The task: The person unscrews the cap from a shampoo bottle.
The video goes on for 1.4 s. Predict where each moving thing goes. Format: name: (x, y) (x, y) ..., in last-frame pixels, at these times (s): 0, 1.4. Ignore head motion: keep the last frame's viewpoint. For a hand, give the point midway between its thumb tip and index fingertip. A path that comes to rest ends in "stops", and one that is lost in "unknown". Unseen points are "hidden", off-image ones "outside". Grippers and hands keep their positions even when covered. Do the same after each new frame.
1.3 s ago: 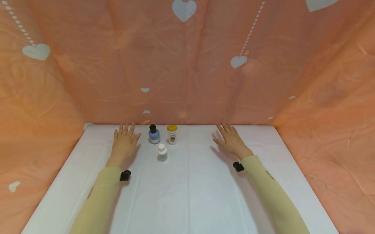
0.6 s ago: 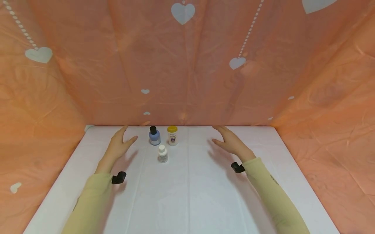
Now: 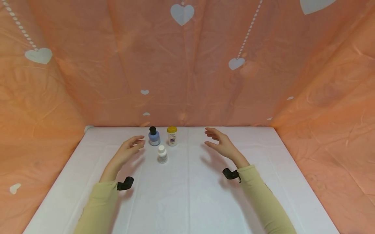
left hand: (142, 140) (158, 155)
right hand: (203, 136) (173, 143)

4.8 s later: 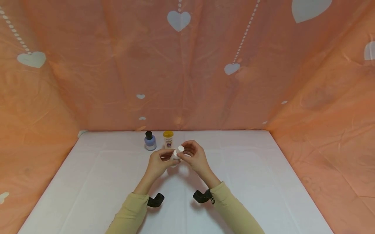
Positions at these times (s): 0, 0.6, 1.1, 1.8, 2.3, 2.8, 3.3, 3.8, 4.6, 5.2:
small white bottle: (176, 157) (179, 156) (180, 157) (182, 158) (183, 160) stops
white bottle cap: (180, 150) (182, 149) (184, 150) (187, 150) stops
left hand: (175, 156) (178, 156) (179, 156) (180, 157) (182, 158) stops
right hand: (177, 150) (179, 150) (180, 151) (183, 151) (183, 152) (185, 148) (186, 150) stops

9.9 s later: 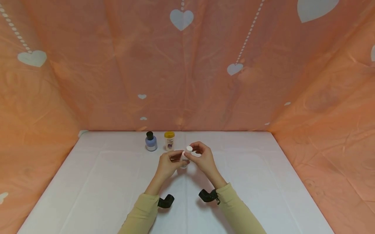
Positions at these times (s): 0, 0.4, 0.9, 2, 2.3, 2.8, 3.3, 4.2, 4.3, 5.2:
white bottle cap: (189, 150) (189, 149) (189, 150) (190, 151) (190, 151) (190, 151) (190, 151) (192, 149) (192, 148) (203, 143)
right hand: (185, 151) (185, 150) (185, 148) (186, 153) (186, 152) (185, 150) (186, 152) (187, 150) (187, 150) (198, 143)

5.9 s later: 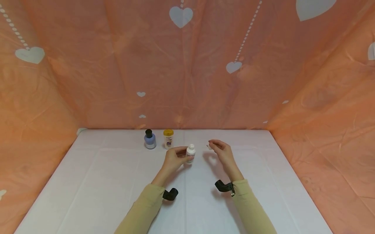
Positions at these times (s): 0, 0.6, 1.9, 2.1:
small white bottle: (190, 154) (196, 147) (199, 145) (199, 145)
left hand: (189, 153) (196, 145) (192, 146) (188, 146)

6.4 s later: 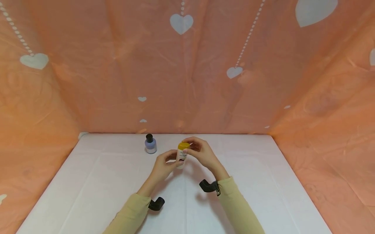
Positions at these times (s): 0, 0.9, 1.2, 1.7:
white jar with yellow lid: (182, 154) (187, 161) stops
left hand: (180, 157) (186, 163) stops
right hand: (181, 147) (188, 154) stops

